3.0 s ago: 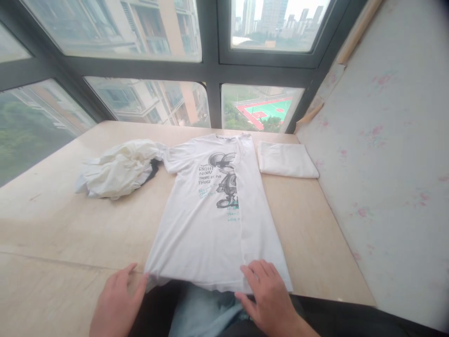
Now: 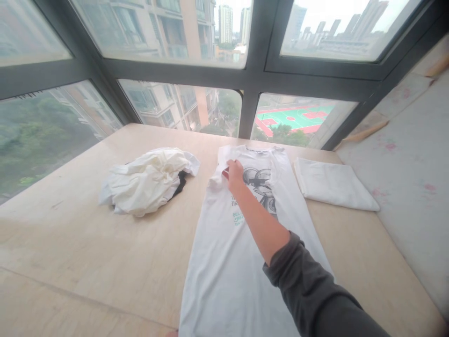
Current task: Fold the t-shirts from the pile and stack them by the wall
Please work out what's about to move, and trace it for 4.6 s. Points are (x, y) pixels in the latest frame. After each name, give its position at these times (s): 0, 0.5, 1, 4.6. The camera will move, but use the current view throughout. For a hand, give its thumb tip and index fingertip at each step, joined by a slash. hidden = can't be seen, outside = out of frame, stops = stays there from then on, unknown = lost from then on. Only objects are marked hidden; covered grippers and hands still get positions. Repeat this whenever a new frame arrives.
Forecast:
white t-shirt with graphic print: (249, 217) (250, 216) (261, 220) (272, 223)
right hand: (225, 165)/(222, 165) (243, 166)/(243, 167) (226, 155)/(226, 150) (293, 256)/(287, 234)

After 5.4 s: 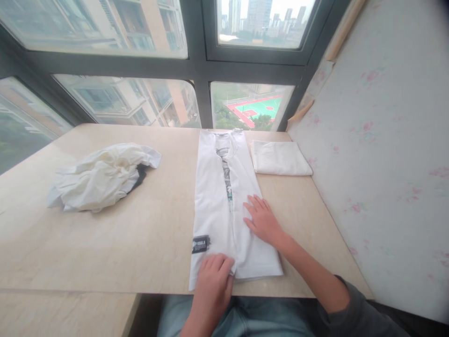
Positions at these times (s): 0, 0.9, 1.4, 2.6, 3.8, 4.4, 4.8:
left hand: (225, 271)/(234, 265) (227, 277)/(232, 270) (194, 274)/(201, 257) (220, 278)/(229, 268) (225, 284)/(232, 274) (242, 270)/(247, 263) (240, 269)/(246, 265)
right hand: (245, 218)/(243, 205) (243, 278)/(235, 263) (241, 269)/(230, 266) (278, 267)/(264, 262) (259, 282)/(253, 272) (255, 274)/(250, 261) (285, 263)/(273, 254)

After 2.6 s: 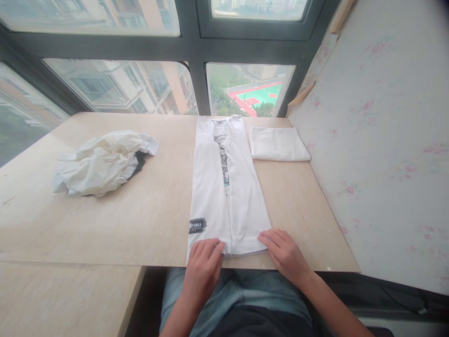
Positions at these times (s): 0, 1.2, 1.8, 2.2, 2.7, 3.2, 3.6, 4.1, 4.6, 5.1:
left hand: (216, 254)/(225, 245) (220, 259)/(227, 250) (236, 247)/(241, 241) (234, 245)/(240, 242) (236, 246)/(240, 244) (233, 255)/(240, 254) (222, 180)/(226, 174) (218, 156)/(213, 146) (214, 145)/(211, 137) (212, 135)/(209, 128)
right hand: (270, 245)/(257, 240) (252, 257)/(246, 248) (248, 250)/(244, 239) (277, 240)/(266, 233) (279, 244)/(271, 231) (280, 250)/(268, 244) (244, 208)/(238, 200) (227, 167)/(226, 165) (222, 132)/(224, 130) (227, 124)/(224, 123)

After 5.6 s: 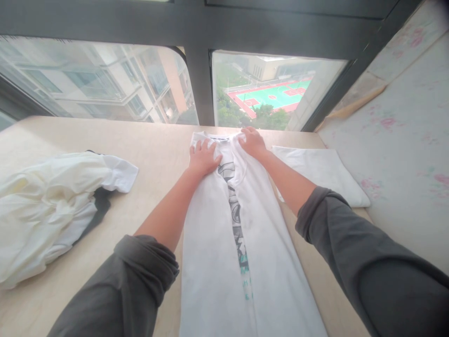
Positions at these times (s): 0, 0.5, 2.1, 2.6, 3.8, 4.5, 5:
white t-shirt with graphic print: (237, 225) (239, 230) outside (247, 271) (250, 317) (247, 312) outside
right hand: (239, 140)/(240, 133) (242, 148)/(243, 137) outside (289, 231)/(282, 211) outside/(275, 307) outside outside

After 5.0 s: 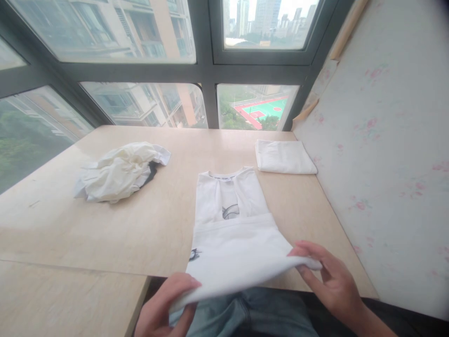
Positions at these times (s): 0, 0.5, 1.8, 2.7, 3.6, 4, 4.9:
white t-shirt with graphic print: (236, 239) (228, 188) (234, 215) (236, 221) (253, 201) (288, 140) (278, 150)
left hand: (191, 298)/(195, 287) (200, 166)/(198, 159) (220, 206)/(214, 192) (206, 219)/(208, 225) (221, 201)/(215, 200) (256, 140)/(254, 138) (259, 154)/(252, 145)
right hand: (299, 265)/(296, 246) (252, 155)/(249, 148) (249, 200)/(247, 189) (272, 217)/(272, 219) (291, 196)/(288, 197) (322, 133)/(325, 130) (299, 156)/(298, 153)

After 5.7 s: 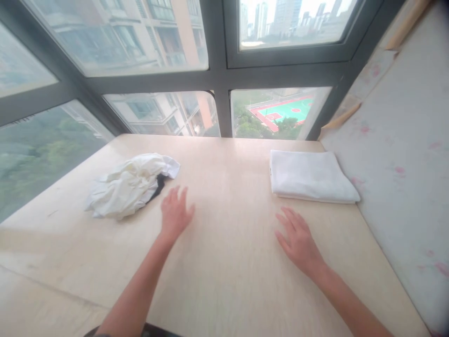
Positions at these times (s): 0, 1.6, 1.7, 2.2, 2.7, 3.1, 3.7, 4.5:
cream t-shirt: (128, 187) (217, 245) (220, 248) (225, 263) (225, 272) (228, 266) (234, 270) (244, 275)
left hand: (192, 202)/(186, 188) outside outside/(290, 319) (203, 259)/(204, 250) (222, 274)/(227, 259) (213, 289)/(216, 260) outside/(264, 332) outside
right hand: (280, 231)/(276, 214) (277, 274)/(271, 254) (277, 281)/(270, 260) (261, 320)/(260, 329) (228, 250)/(212, 247) (249, 235)/(242, 227) (309, 224)/(296, 212) (322, 239)/(314, 229)

